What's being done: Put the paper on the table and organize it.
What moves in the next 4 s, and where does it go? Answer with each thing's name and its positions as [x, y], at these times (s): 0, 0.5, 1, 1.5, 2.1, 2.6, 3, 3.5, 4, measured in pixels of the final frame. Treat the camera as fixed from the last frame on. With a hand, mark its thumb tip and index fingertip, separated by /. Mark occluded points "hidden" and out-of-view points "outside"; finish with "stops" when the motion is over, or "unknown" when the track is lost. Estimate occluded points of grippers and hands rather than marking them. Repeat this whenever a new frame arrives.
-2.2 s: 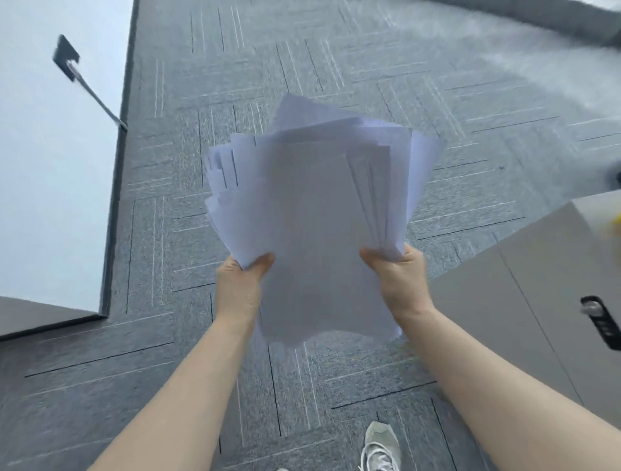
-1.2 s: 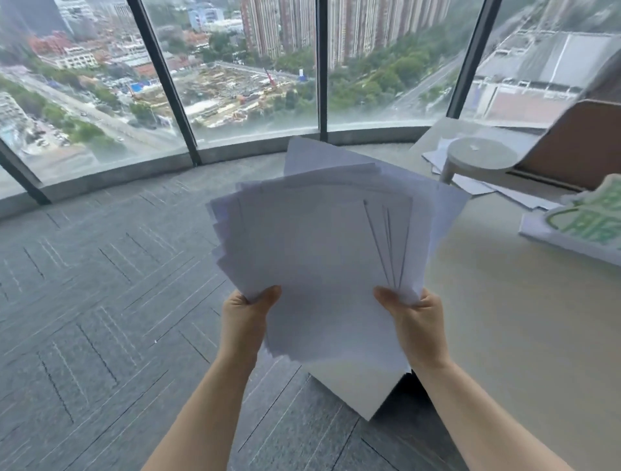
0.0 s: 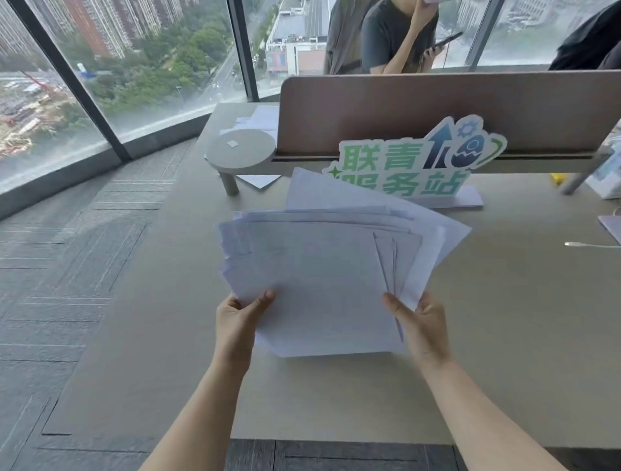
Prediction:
stack of white paper sheets: [330, 272] [332, 256] [324, 240] [326, 255] [328, 260] [335, 252] [319, 256] [322, 287] [326, 285]
left hand: [276, 294]/[270, 287] [272, 254]/[267, 254] [268, 264]/[263, 258] [286, 285]/[277, 273] [284, 283]/[273, 264] [281, 272]/[274, 276] [285, 240]/[285, 239] [302, 268]/[307, 266] [257, 260]/[259, 236]
right hand: [380, 296]/[382, 286] [376, 258]/[383, 249] [364, 251]/[369, 237] [355, 279]/[361, 263] [365, 271]/[371, 258] [379, 265]/[400, 242] [385, 261]/[420, 221] [381, 292]/[384, 273] [393, 292]/[393, 278]

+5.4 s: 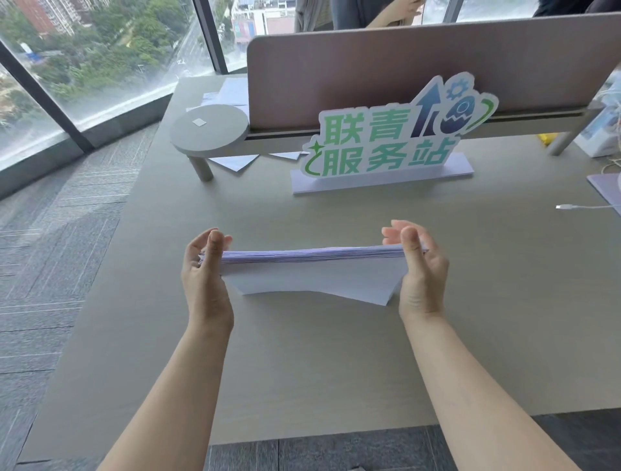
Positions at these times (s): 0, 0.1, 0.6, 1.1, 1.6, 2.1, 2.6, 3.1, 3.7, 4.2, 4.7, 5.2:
stack of white paper sheets: [312, 272] [312, 273] [310, 264] [310, 261] [309, 260] [306, 259] [311, 260] [306, 250] [300, 262] [301, 263] [303, 259] [306, 264]
left hand: [218, 232]/[219, 230] [224, 233]/[222, 232] [234, 220]/[223, 216] [231, 223]/[222, 217] [232, 221]/[227, 217] [228, 216]/[226, 231] [251, 247]/[230, 219] [246, 257]/[242, 247] [215, 230]/[217, 250] [215, 230]/[219, 239] [241, 262]/[232, 249] [247, 275]/[243, 270]
right hand: [409, 227]/[391, 226] [406, 224]/[389, 230] [409, 226]/[400, 212] [401, 224]/[385, 227] [402, 228]/[387, 222] [369, 249]/[394, 214] [376, 242]/[384, 243] [371, 257]/[370, 248] [390, 232]/[379, 251] [384, 243]/[379, 234] [371, 258]/[372, 246] [366, 268]/[363, 265]

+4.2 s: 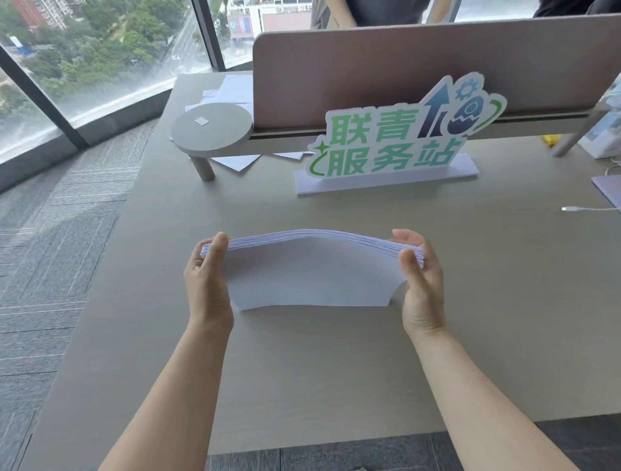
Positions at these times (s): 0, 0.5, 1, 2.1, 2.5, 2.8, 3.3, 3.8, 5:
stack of white paper sheets: [312, 269] [313, 264] [315, 268] [313, 258] [285, 264] [232, 279] [157, 272] [154, 270] [163, 268]
left hand: [224, 235]/[227, 244] [249, 266]/[240, 253] [254, 280]/[251, 275] [277, 314]/[265, 303] [219, 313]/[212, 291] [180, 302]/[185, 292] [109, 301]/[114, 293] [114, 287]/[114, 286] [112, 285]/[117, 270]
right hand: [399, 249]/[392, 238] [382, 263]/[384, 251] [377, 272]/[374, 269] [362, 257]/[356, 241] [332, 244]/[318, 233] [275, 250]/[264, 237] [205, 258]/[210, 266] [205, 264]/[203, 268] [216, 260]/[208, 262]

